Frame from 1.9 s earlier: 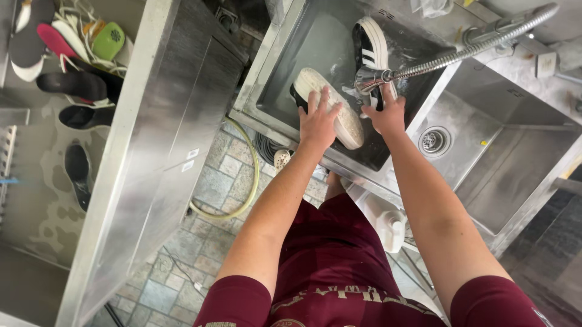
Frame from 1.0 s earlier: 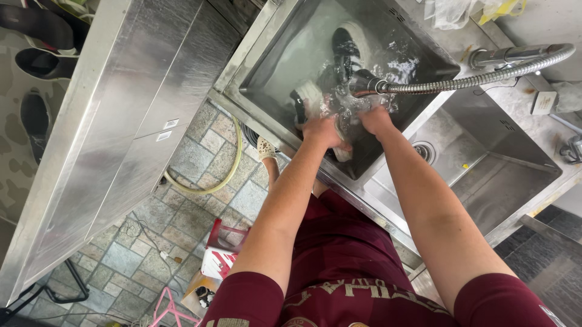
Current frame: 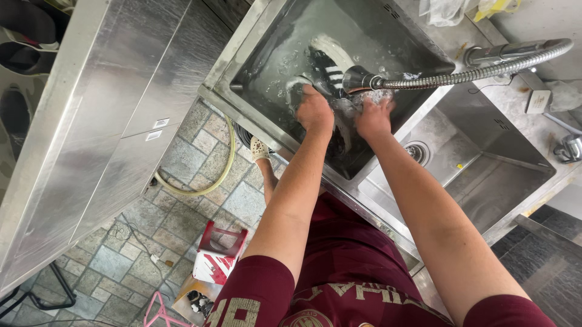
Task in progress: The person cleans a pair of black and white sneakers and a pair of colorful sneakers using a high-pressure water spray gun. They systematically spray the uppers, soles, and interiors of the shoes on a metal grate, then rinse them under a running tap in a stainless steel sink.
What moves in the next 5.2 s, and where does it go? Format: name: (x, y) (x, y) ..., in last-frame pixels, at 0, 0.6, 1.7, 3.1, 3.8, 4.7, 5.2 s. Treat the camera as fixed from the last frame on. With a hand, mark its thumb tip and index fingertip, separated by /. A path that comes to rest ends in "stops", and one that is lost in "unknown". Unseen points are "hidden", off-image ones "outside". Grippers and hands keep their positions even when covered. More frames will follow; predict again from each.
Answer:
black and white striped sneaker: (318, 114) (315, 113) outside stops
black and white striped sneaker: (336, 72) (348, 63) outside stops
left hand: (322, 102)/(309, 95) (318, 106)/(307, 85) (349, 160)/(356, 150) (415, 191)/(423, 178) outside outside outside
right hand: (355, 114)/(367, 98) (357, 106)/(366, 91) outside outside outside outside outside

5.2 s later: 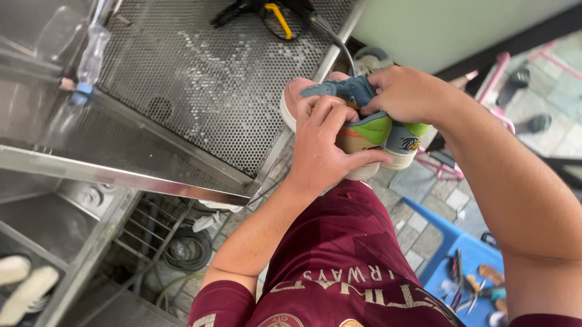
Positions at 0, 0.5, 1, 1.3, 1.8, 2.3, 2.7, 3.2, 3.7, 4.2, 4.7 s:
pink, blue and green sneaker: (335, 125) (339, 119) (333, 121) (317, 114) (260, 103) (243, 117) (224, 120) (220, 128) stops
pink, blue and green sneaker: (387, 118) (390, 96) (382, 90) (358, 83) (283, 67) (263, 80) (263, 80) (254, 78) (210, 49) (199, 47) (202, 49)
black spray gun with yellow trigger: (273, 11) (273, 11) (273, 11) (273, 11) (273, 11) outside outside outside outside outside outside
left hand: (386, 162)/(355, 120) (398, 140)/(363, 107) (371, 157)/(349, 115) (360, 135)/(334, 114) (293, 139)/(284, 132) (281, 133)/(267, 137) (263, 119)/(248, 122) (302, 87)/(289, 91) (228, 60)/(217, 72) (212, 56)/(217, 52) (211, 60)/(221, 56)
right hand: (366, 112)/(367, 102) (365, 97)/(355, 92) (355, 90)/(349, 87) (337, 92)/(336, 83) (297, 102)/(286, 86) (333, 22)/outside (357, 38)/(333, 29) outside/(364, 17) (401, 20)/(387, 53) (400, 41)/(392, 65) (389, 50)/(388, 66)

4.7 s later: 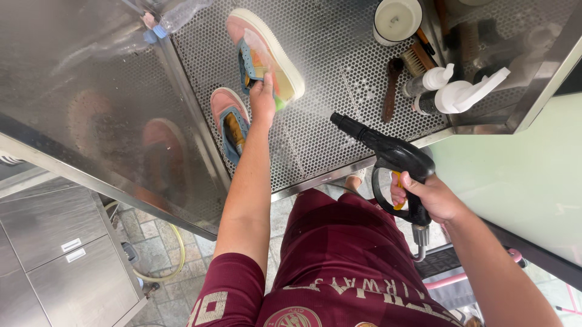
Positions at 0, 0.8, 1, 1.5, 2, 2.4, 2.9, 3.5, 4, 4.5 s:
pink, blue and green sneaker: (266, 60) (266, 62) (267, 59) (270, 61) (271, 63) (273, 83) stops
black spray gun with yellow trigger: (398, 157) (390, 151) (392, 150) (389, 148) (389, 144) (405, 146) (396, 143) (393, 138) (391, 138) (397, 136)
left hand: (267, 74)/(277, 76) (270, 83)/(276, 83) (274, 96)/(278, 89) (277, 98)/(276, 95) (279, 98)/(277, 96) (290, 101)/(283, 89) (274, 81)/(280, 75) (260, 72)/(279, 73) (246, 70)/(280, 71) (246, 69)/(277, 72)
right hand: (403, 174)/(394, 181) (393, 168)/(387, 176) (394, 165)/(388, 174) (396, 162)/(390, 171) (399, 159)/(391, 168) (437, 170)/(406, 171) (424, 155)/(401, 168) (418, 149)/(397, 163) (412, 151)/(391, 164) (414, 148)/(393, 160)

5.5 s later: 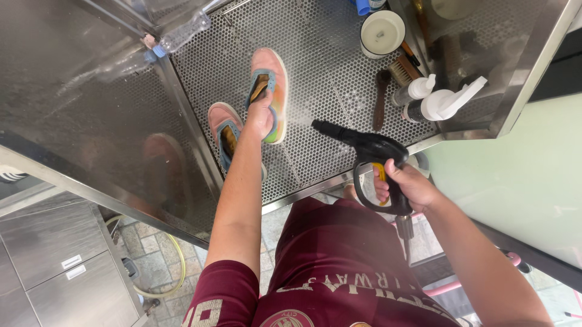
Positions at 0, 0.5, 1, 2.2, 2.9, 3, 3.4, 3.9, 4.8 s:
pink, blue and green sneaker: (267, 94) (267, 96) (265, 96) (272, 111) (275, 95) (277, 99) (274, 98) (271, 100) (272, 103)
black spray gun with yellow trigger: (375, 151) (383, 139) (393, 129) (381, 117) (371, 125) (371, 125) (369, 121) (364, 113) (354, 110)
left hand: (268, 90)/(274, 87) (268, 93)/(274, 89) (268, 92)/(274, 88) (245, 99)/(268, 103) (255, 85)/(272, 80) (257, 86)/(271, 81) (254, 86)/(268, 83) (250, 88)/(266, 85) (253, 91)/(267, 88)
right hand: (390, 159)/(377, 174) (401, 149)/(383, 163) (414, 139)/(392, 154) (398, 132)/(377, 140) (395, 134)/(368, 151) (394, 135)/(367, 152) (391, 130)/(366, 148) (385, 123)/(361, 140) (369, 118)/(352, 137)

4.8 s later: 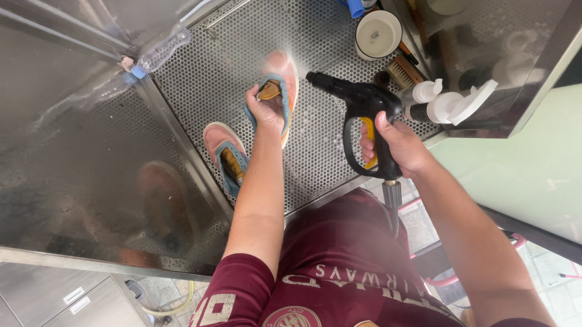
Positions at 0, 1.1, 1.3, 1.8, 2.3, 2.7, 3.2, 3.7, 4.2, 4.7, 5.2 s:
pink, blue and green sneaker: (276, 96) (278, 99) (279, 100) (264, 88) (254, 82) (255, 86) stops
black spray gun with yellow trigger: (366, 104) (370, 97) (367, 105) (381, 112) (390, 102) (384, 96) (374, 96) (373, 94) (359, 91) stops
left hand: (255, 84)/(269, 80) (257, 85)/(272, 83) (259, 86)/(272, 83) (264, 82)/(267, 77) (271, 70)/(263, 72) (268, 74)/(263, 73) (268, 73)/(261, 68) (270, 74)/(263, 71) (270, 73)/(264, 72) (268, 73)/(260, 75) (269, 76)/(260, 75)
right hand: (383, 112)/(364, 131) (386, 108)/(367, 128) (381, 112)/(362, 134) (402, 128)/(372, 144) (423, 116)/(386, 134) (414, 110)/(381, 127) (402, 106)/(372, 126) (397, 105)/(370, 125) (383, 94)/(357, 120) (382, 91)/(357, 116) (377, 90)/(352, 116)

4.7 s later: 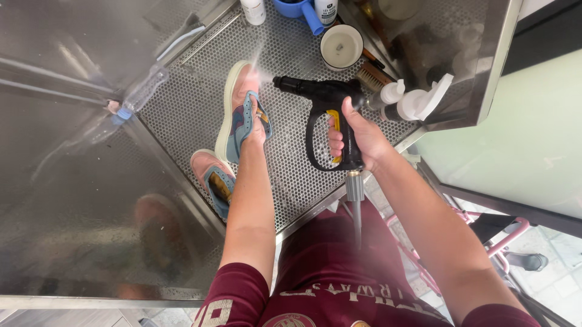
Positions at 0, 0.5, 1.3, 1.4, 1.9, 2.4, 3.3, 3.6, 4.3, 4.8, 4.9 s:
pink, blue and green sneaker: (243, 111) (243, 113) (241, 115) (241, 114) (240, 114) (240, 114) (239, 115) (239, 113) (256, 122) (249, 120) (248, 122)
black spray gun with yellow trigger: (329, 98) (327, 99) (322, 97) (320, 99) (321, 96) (320, 96) (316, 99) (340, 93) (392, 164) (385, 164) (382, 164)
left hand: (251, 96)/(245, 98) (252, 98)/(245, 99) (253, 101)/(242, 105) (253, 100)/(244, 103) (252, 99)/(244, 101) (251, 101)/(246, 102) (251, 101)/(247, 101) (249, 102)/(251, 102) (267, 120)/(266, 115) (282, 115)/(283, 102) (283, 111)/(274, 101)
right hand: (350, 97)/(332, 124) (345, 97)/(327, 125) (339, 97)/(324, 126) (336, 99)/(322, 127) (339, 96)/(323, 124) (336, 95)/(322, 124) (331, 98)/(318, 126) (351, 100)/(333, 123) (397, 194)/(391, 186) (387, 193)/(384, 187) (383, 189)/(381, 185)

